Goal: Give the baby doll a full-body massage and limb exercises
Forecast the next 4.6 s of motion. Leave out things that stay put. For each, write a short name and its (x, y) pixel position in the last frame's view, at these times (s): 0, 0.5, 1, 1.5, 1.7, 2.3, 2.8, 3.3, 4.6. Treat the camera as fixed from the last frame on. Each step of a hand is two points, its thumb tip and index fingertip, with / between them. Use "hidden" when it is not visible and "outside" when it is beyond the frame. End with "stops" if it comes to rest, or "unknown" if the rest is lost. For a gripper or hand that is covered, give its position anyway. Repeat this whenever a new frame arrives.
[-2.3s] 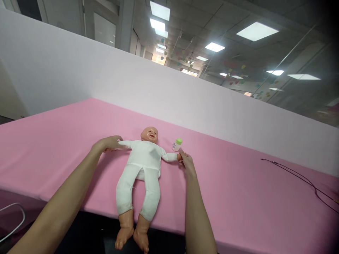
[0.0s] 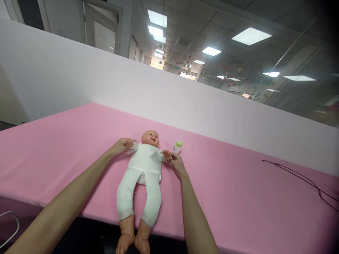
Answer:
left hand: (134, 149)/(137, 146) (136, 142)/(132, 148) (130, 153)/(133, 152) (137, 145)/(135, 142) (138, 141)/(135, 144) (132, 153)/(132, 148) (137, 140)/(136, 141) (137, 142)/(134, 141) unknown
right hand: (165, 159)/(165, 154) (164, 151)/(167, 159) (165, 163)/(165, 157) (164, 155)/(164, 151) (165, 150)/(165, 154) (166, 160)/(165, 156) (166, 152)/(166, 149) (167, 151)/(168, 146) (166, 158)/(167, 152)

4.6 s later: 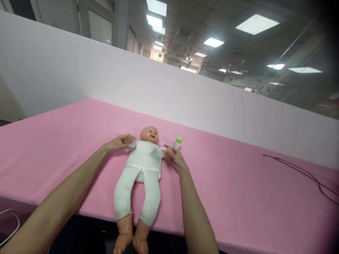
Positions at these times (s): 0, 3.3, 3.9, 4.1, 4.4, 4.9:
right hand: (165, 154)/(166, 149) (146, 153)/(148, 142) (148, 152)/(152, 145) (146, 159)/(150, 151) (147, 153)/(148, 143) (144, 161)/(148, 151)

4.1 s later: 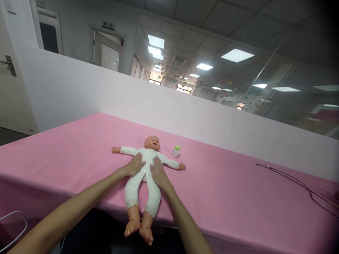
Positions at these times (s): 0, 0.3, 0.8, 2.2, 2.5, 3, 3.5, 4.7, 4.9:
left hand: (146, 162)/(145, 155) (155, 158)/(153, 151) (148, 161)/(146, 154) (134, 202)/(139, 197) (137, 239)/(140, 216) (122, 223)/(126, 214) (119, 220)/(124, 212) (110, 194)/(112, 191) (128, 171)/(128, 167)
right hand: (150, 163)/(153, 157) (151, 158)/(152, 151) (149, 164)/(152, 157) (175, 162)/(180, 161) (180, 163)/(184, 167) (177, 159)/(178, 163) (175, 157)/(176, 159) (179, 153)/(181, 156) (170, 147)/(171, 152)

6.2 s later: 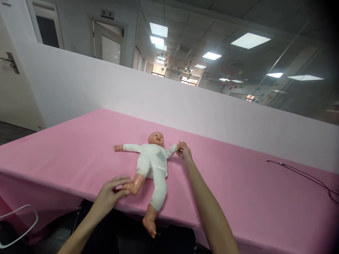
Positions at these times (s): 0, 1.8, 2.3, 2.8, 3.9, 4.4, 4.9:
left hand: (131, 191)/(133, 183) (126, 201)/(128, 196) (147, 158)/(148, 156) (119, 210)/(122, 205) (134, 227)/(135, 216) (129, 150)/(124, 145) (131, 140)/(126, 140)

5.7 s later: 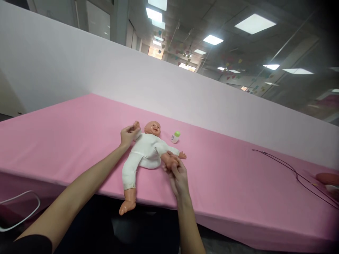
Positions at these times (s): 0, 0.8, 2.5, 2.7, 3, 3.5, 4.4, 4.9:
right hand: (171, 161)/(167, 156) (162, 161)/(161, 153) (162, 161)/(161, 154) (169, 192)/(168, 181) (161, 172)/(161, 163) (166, 186)/(166, 177) (162, 194)/(162, 184) (156, 153)/(156, 147)

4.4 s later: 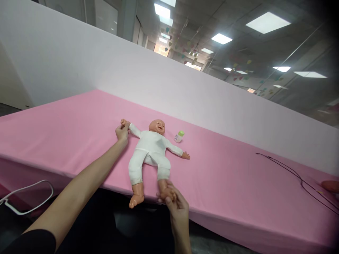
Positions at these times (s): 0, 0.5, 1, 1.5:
left hand: (130, 121)/(129, 127) (150, 136)/(150, 133) (125, 124)/(120, 122) (128, 122)/(125, 120)
right hand: (166, 192)/(166, 182) (162, 152)/(161, 146) (157, 215)/(158, 201) (186, 187)/(179, 182)

